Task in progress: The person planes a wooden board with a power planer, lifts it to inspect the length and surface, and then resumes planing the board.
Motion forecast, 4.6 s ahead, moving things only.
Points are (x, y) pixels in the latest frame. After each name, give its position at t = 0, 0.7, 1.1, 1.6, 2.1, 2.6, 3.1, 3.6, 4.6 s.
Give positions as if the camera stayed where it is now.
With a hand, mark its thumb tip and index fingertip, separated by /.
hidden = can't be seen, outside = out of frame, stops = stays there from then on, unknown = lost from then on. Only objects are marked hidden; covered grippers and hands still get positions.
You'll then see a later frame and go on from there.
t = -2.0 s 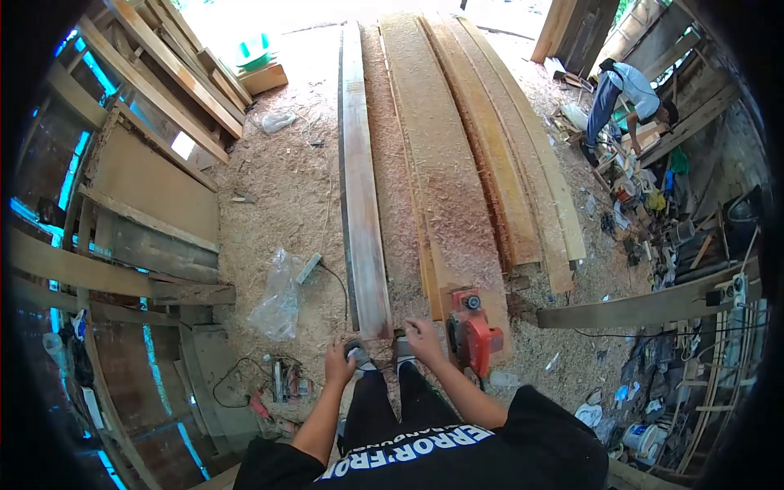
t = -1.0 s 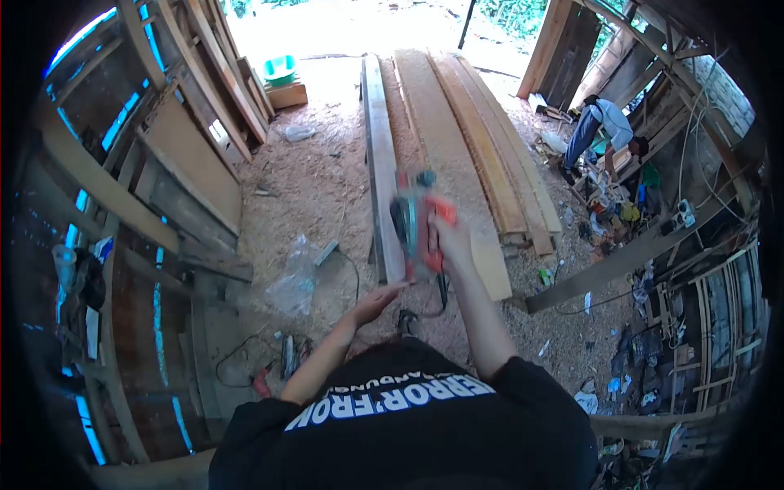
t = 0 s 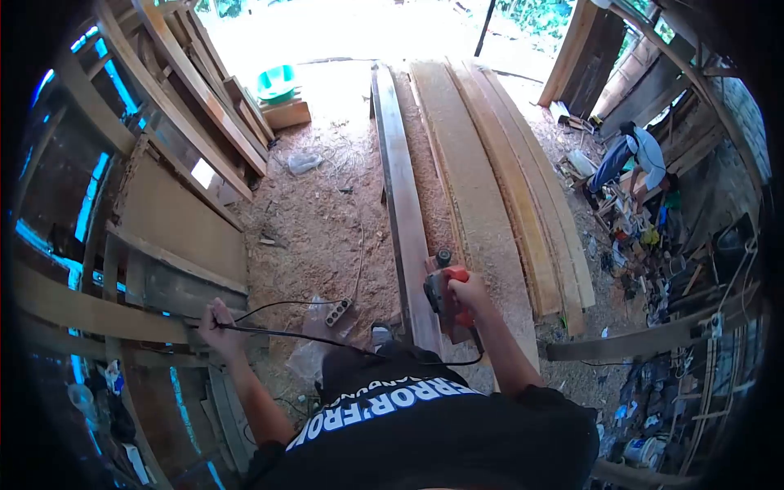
red electric planer: (448, 294) (405, 179) (393, 131) (393, 116) (401, 117) (400, 105) (397, 97) (395, 82) (392, 67)
black power cord: (337, 343) (345, 154) (343, 114) (353, 91) (369, 95) (369, 88) (369, 81) (363, 74) (357, 60)
left hand: (216, 300)/(221, 321) (300, 133)/(281, 135) (314, 97)/(297, 96) (324, 68)/(316, 75) (347, 65)/(340, 68) (351, 59)/(345, 63) (355, 53)/(351, 57) (353, 49)/(347, 51) (355, 42)/(349, 44)
right hand: (451, 285)/(450, 283) (404, 157)/(403, 168) (400, 118)/(397, 124) (400, 106)/(396, 112) (404, 110)/(403, 119) (402, 98)/(402, 105) (400, 91)/(401, 97) (398, 76)/(398, 81) (394, 61)/(395, 66)

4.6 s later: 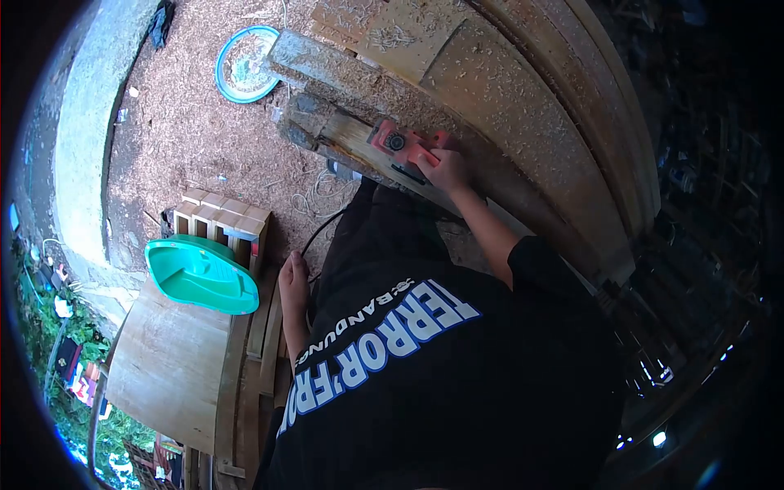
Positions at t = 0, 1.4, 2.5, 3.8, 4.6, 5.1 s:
red electric planer: (405, 149) (392, 149) (529, 261) (500, 229) (397, 169) (354, 150)
black power cord: (326, 223) (338, 242) (507, 313) (481, 278) (341, 234) (333, 229)
left hand: (295, 251)/(303, 271) (296, 301)/(310, 311) (476, 337)/(468, 338) (447, 317)/(444, 320) (305, 282)/(316, 295) (306, 289)/(318, 300)
right hand: (419, 156)/(429, 160) (402, 143)/(408, 147) (539, 264)/(539, 264) (511, 233)/(512, 231) (410, 170)/(418, 173) (364, 142)/(376, 143)

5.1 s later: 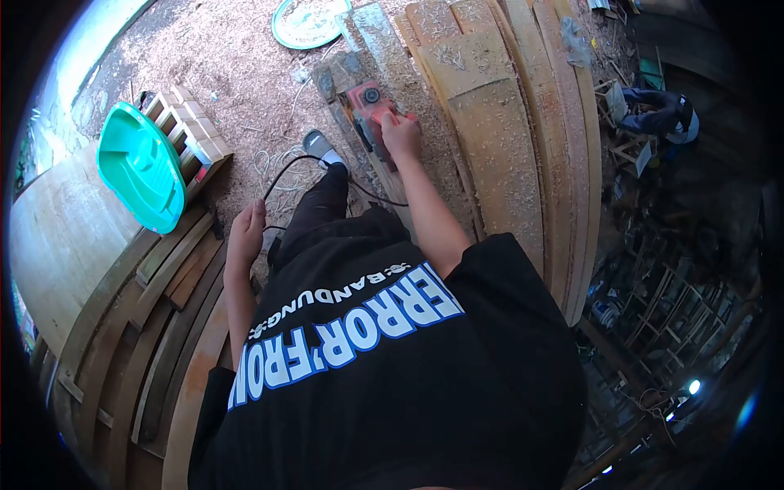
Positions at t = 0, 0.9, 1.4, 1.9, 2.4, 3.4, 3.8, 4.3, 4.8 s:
red electric planer: (372, 115) (439, 273) (427, 241) (393, 172) (363, 122) (469, 307) (476, 336) (460, 384) (473, 390)
black power cord: (321, 160) (397, 307) (386, 271) (335, 182) (299, 151) (380, 353) (401, 393) (410, 423) (423, 427)
left hand: (260, 201)/(261, 222) (359, 315)/(351, 317) (344, 287)/(339, 294) (282, 213)/(284, 230) (259, 193)/(265, 208) (327, 380)/(327, 377) (357, 417)/(354, 412) (379, 436)/(375, 429) (404, 432)/(400, 425)
right hand: (387, 113)/(390, 123) (449, 276)/(447, 283) (437, 250)/(437, 255) (402, 182)/(403, 189) (373, 122)/(375, 136) (472, 301)/(471, 301) (477, 334)/(477, 334) (463, 384)/(463, 382) (472, 393)/(471, 393)

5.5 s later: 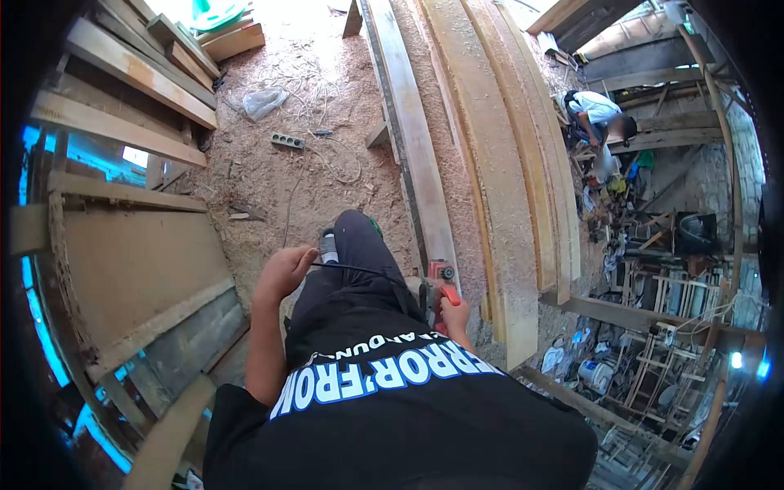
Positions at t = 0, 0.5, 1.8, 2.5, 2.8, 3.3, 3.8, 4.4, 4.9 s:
red electric planer: (440, 292) (471, 336) (515, 424) (541, 374) (546, 359) stops
long narrow wooden board: (415, 141) (415, 141) (415, 141) (415, 141) (415, 141) (415, 141) (415, 141) (487, 292) (610, 430)
black power cord: (368, 271) (487, 432) outside (549, 416) (558, 399) (525, 386) (512, 391) (512, 391) hidden
white power strip: (288, 142) (356, 285) (327, 269) stops
left hand: (316, 252)/(307, 261) (372, 360)/(363, 363) (437, 460)/(428, 460) (484, 398)/(474, 395) (494, 385)/(485, 379) (464, 375)/(453, 376) (446, 362)/(443, 362) (479, 381)/(473, 375) (586, 445)/(572, 449)
right hand: (445, 299)/(444, 301) (474, 338)/(474, 337) (516, 415)/(515, 414) (537, 367)/(538, 365) (540, 355)/(540, 354) (541, 350)/(546, 341) (477, 348)/(475, 343) (502, 369)/(496, 366) (600, 419)/(615, 411)

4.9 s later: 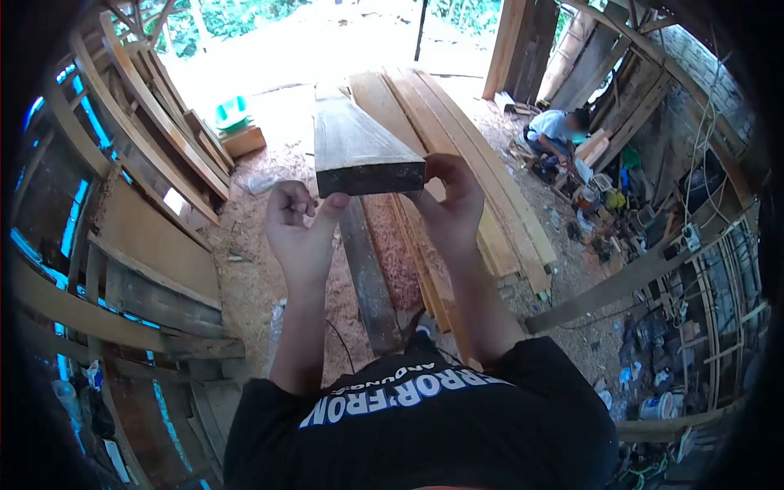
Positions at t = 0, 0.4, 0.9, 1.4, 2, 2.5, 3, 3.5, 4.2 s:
long narrow wooden board: (353, 135) (333, 120) (314, 124) (314, 134) (323, 144) (372, 111) (369, 66) (375, 155) (387, 215)
left hand: (343, 196)/(307, 199) (331, 151)/(267, 137) (346, 122)/(266, 92) (350, 120)/(294, 93) (345, 147)/(285, 126) (393, 125)/(319, 107) (335, 72)/(310, 52) (356, 204)/(334, 173) (387, 300)/(369, 272)
right hand: (401, 186)/(422, 162) (382, 143)/(405, 127) (372, 126)/(386, 121) (374, 132)/(391, 132) (369, 156)/(378, 144) (415, 116)/(424, 87) (400, 74)/(407, 47) (444, 218)/(409, 173) (423, 270)/(411, 278)

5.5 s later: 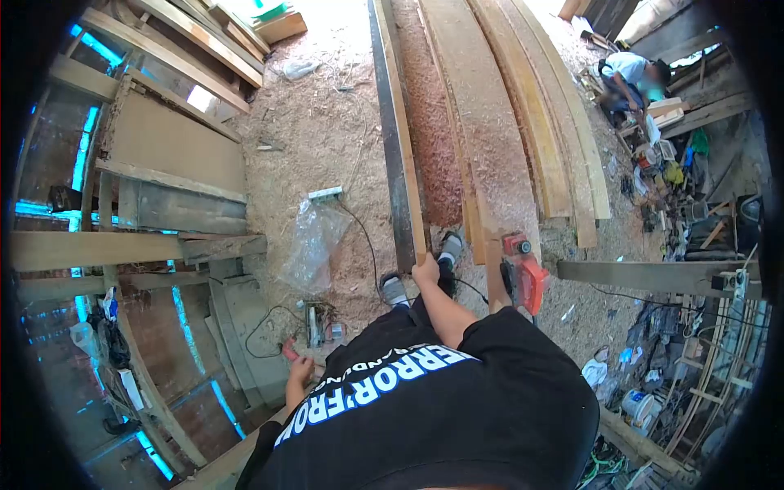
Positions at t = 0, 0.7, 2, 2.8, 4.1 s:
long narrow wooden board: (399, 129) (400, 131) (360, 97) outside outside
left hand: (315, 359)/(312, 358) (322, 339)/(321, 337) (323, 234)/(353, 140) outside outside
right hand: (416, 265)/(423, 258) (418, 277)/(426, 273) (401, 203)/(392, 133) (507, 26)/outside outside

